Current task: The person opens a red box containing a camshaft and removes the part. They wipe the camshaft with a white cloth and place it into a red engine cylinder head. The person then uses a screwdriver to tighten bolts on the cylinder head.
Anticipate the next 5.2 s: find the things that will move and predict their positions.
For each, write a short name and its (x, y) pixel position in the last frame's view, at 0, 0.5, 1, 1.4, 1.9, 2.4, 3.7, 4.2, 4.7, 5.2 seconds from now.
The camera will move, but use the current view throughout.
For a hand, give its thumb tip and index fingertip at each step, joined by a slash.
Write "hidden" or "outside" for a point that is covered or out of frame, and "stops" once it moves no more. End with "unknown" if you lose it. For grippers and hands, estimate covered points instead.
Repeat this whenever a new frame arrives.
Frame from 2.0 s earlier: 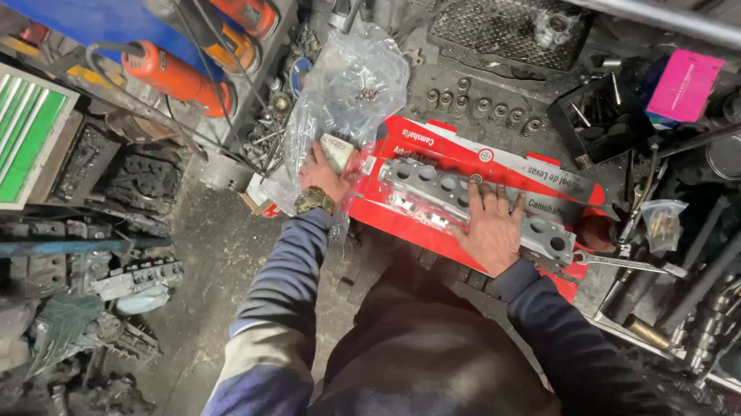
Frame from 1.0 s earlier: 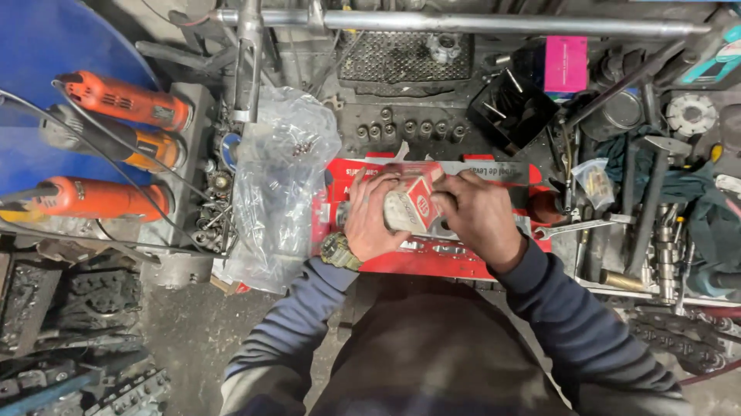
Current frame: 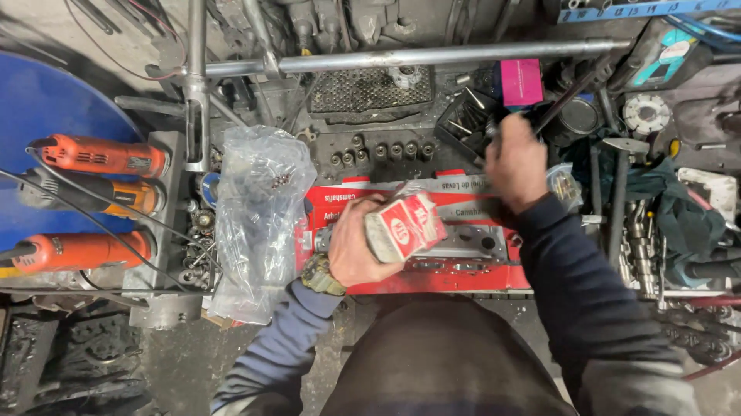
red STH parts box: (412, 224) (402, 240) (399, 257) (405, 218) (380, 197) (378, 178) (417, 227) (437, 216) (439, 227) (417, 235)
white and red STH parts box: (394, 231) (388, 215) (388, 231) (392, 199) (363, 221) (371, 207) (385, 242) (413, 238) (414, 240) (391, 247)
strip of clear packing tape: hidden (420, 230) (424, 239) (435, 215) (430, 226) (425, 204) (531, 167) (566, 205) hidden hidden
clear plastic box wrapping: hidden hidden hidden hidden hidden hidden (432, 224) (457, 205) (464, 207) (444, 201)
left hand: (407, 254)/(380, 201) (390, 253)/(388, 188) (392, 252)/(403, 207) (411, 228)/(389, 173) (360, 195)/(350, 185) (340, 184)/(353, 176) (385, 212)/(405, 205) (414, 208)/(414, 194) (426, 214)/(419, 172) (402, 226)/(396, 184)
right hand: (496, 142)/(501, 134) (435, 224)/(425, 226) (431, 244)/(433, 238) (419, 232)/(441, 221) (445, 229)/(461, 237) (417, 212)/(430, 196) (569, 135)/(543, 124) (584, 215)/(574, 199) (451, 217)/(458, 197) (449, 207)/(455, 196)

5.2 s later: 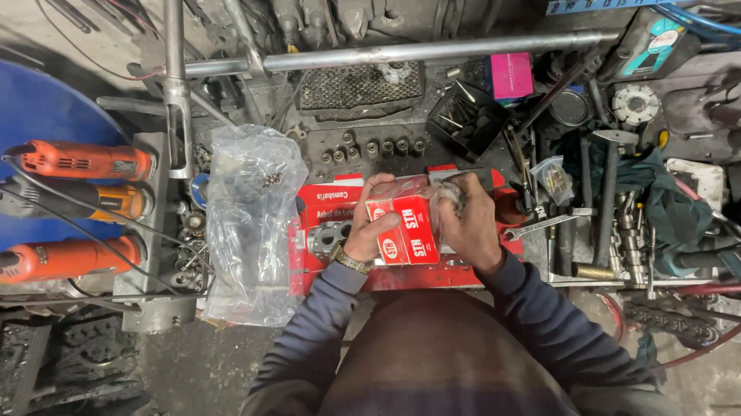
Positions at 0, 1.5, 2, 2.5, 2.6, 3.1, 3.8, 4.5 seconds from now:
red STH parts box: (411, 228) (387, 175) (341, 178) (324, 223) (317, 230) (324, 273) (377, 184) (382, 192)
white and red STH parts box: (386, 240) (368, 211) (326, 213) (322, 255) (309, 264) (319, 290) (242, 292) (273, 261)
clear plastic box wrapping: (438, 193) (433, 214) (402, 220) (367, 253) (364, 260) (315, 229) (245, 257) (273, 239)
left hand: (396, 219)/(389, 178) (346, 174)/(363, 161) (295, 183)/(314, 166) (283, 233)/(298, 213) (279, 241)/(297, 218) (292, 256)/(298, 236) (187, 296)/(208, 264) (294, 262)/(249, 239)
right hand: (443, 200)/(448, 188) (424, 217)/(427, 173) (456, 225)/(467, 197) (361, 217)/(355, 214) (341, 235)/(343, 226) (322, 282)/(326, 233) (379, 207)/(379, 164) (281, 283)/(271, 250)

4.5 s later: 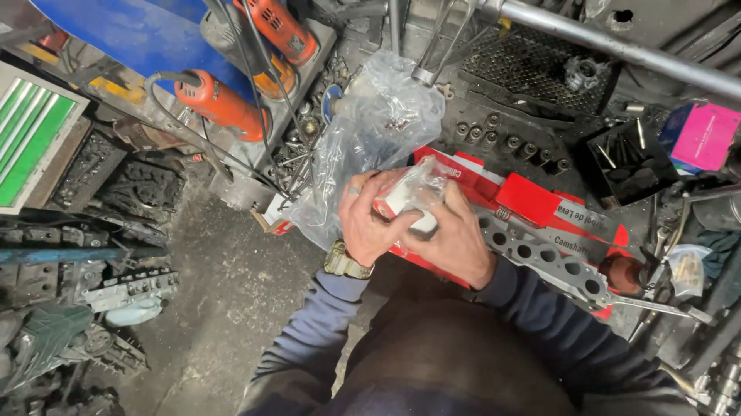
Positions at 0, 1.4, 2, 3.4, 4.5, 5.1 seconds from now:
white and red STH parts box: (408, 205) (380, 190) (389, 196) (530, 177) (521, 230) (520, 252)
clear plastic box wrapping: (419, 185) (356, 203) (368, 201) hidden hidden hidden
left hand: (428, 216)/(399, 173) (346, 187)/(354, 189) (348, 169)/(366, 172) (351, 189)/(356, 178) (499, 282)/(534, 207) (506, 300)/(523, 238)
right hand: (400, 228)/(411, 193) (367, 211)/(380, 165) (394, 185)/(394, 160) (548, 184)/(566, 176) (527, 249)/(538, 218) (535, 276)/(527, 242)

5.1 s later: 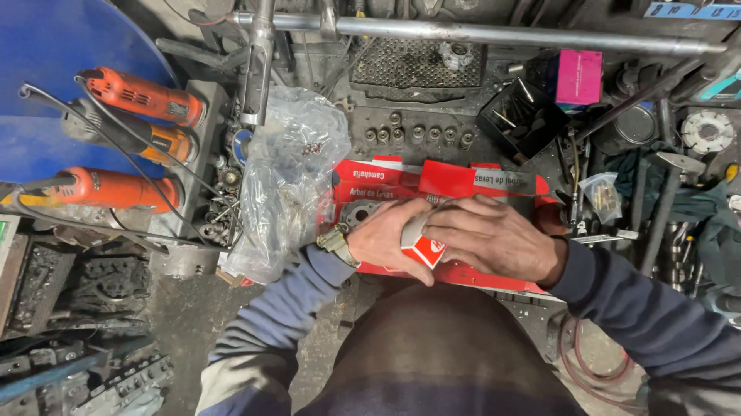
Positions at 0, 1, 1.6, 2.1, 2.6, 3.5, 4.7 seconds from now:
white and red STH parts box: (426, 238) (435, 212) (452, 195) (451, 181) (455, 182) (470, 166) (424, 180)
paper-wrapped bundle of valves: hidden (438, 207) (450, 197) (452, 184) (462, 185) hidden (461, 193)
left hand: (428, 287)/(432, 221) (434, 257)/(442, 180) (447, 227)/(438, 160) (449, 203)/(434, 145) (455, 219)/(444, 152) (482, 151)/(472, 144) (399, 201)/(424, 148)
right hand: (442, 258)/(424, 230) (449, 242)/(454, 222) (445, 232)/(451, 223) (444, 215)/(448, 187) (480, 204)/(465, 171) (503, 145)/(477, 162) (467, 172)/(456, 176)

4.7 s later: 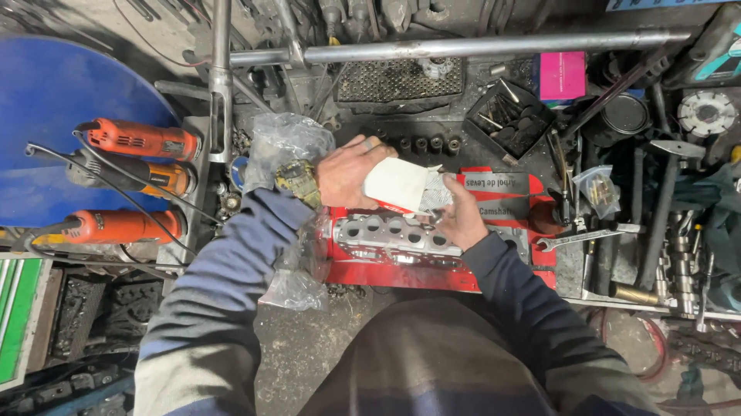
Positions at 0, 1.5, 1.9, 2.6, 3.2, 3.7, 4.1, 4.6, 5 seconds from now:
red STH parts box: (435, 182) (435, 182) (420, 182) (399, 198) (409, 211) stops
white and red STH parts box: (396, 185) (285, 202) (275, 210) stops
paper-wrapped bundle of valves: (434, 194) (480, 206) (489, 182) stops
left hand: (377, 207)/(396, 153) (310, 221)/(270, 202) (373, 201)/(365, 188) (427, 228)/(395, 166) (419, 222)/(408, 184) (424, 221)/(404, 183) (424, 230)/(402, 184) (420, 230)/(402, 173) (421, 231)/(406, 178)
right hand: (443, 173)/(434, 178) (467, 187)/(477, 170) (434, 209)/(432, 160) (423, 198)/(423, 167) (420, 225)/(432, 199) (436, 206)/(431, 182) (441, 193)/(436, 173) (437, 227)/(428, 235) (421, 239)/(420, 201)

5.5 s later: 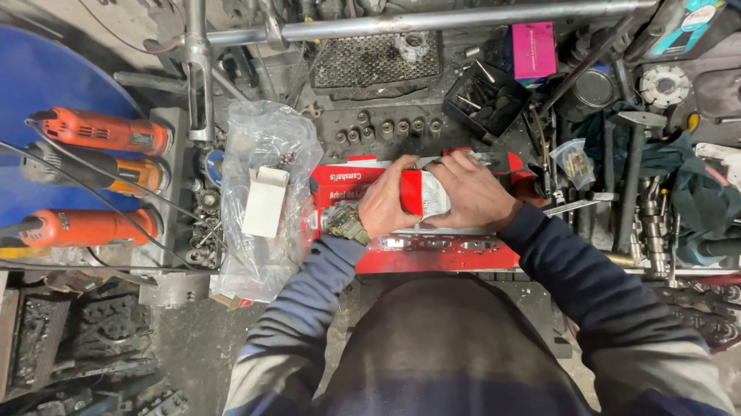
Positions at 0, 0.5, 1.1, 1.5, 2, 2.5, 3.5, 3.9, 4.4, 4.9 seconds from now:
red STH parts box: (421, 193) (454, 137) (337, 158) (246, 194) (239, 202) (267, 195) stops
paper-wrapped bundle of valves: (433, 194) (434, 179) (434, 165) (430, 164) (431, 167) (432, 171) (435, 153) (421, 167) (410, 179) (360, 162)
left hand: (420, 216)/(413, 155) (466, 174)/(476, 96) (333, 184)/(300, 136) (266, 206)/(217, 212) (268, 217)/(205, 217) (396, 178)/(387, 166) (423, 162)/(414, 144) (405, 166)/(413, 156) (398, 158)/(407, 170) (323, 174)/(334, 165)
right hand: (429, 219)/(426, 165) (506, 155)/(452, 137) (444, 133)/(449, 132) (445, 152)/(437, 140) (437, 143)/(439, 142) (444, 161)/(452, 154) (438, 153)/(435, 152) (419, 176)/(426, 173) (404, 156)/(406, 169) (493, 138)/(458, 136)

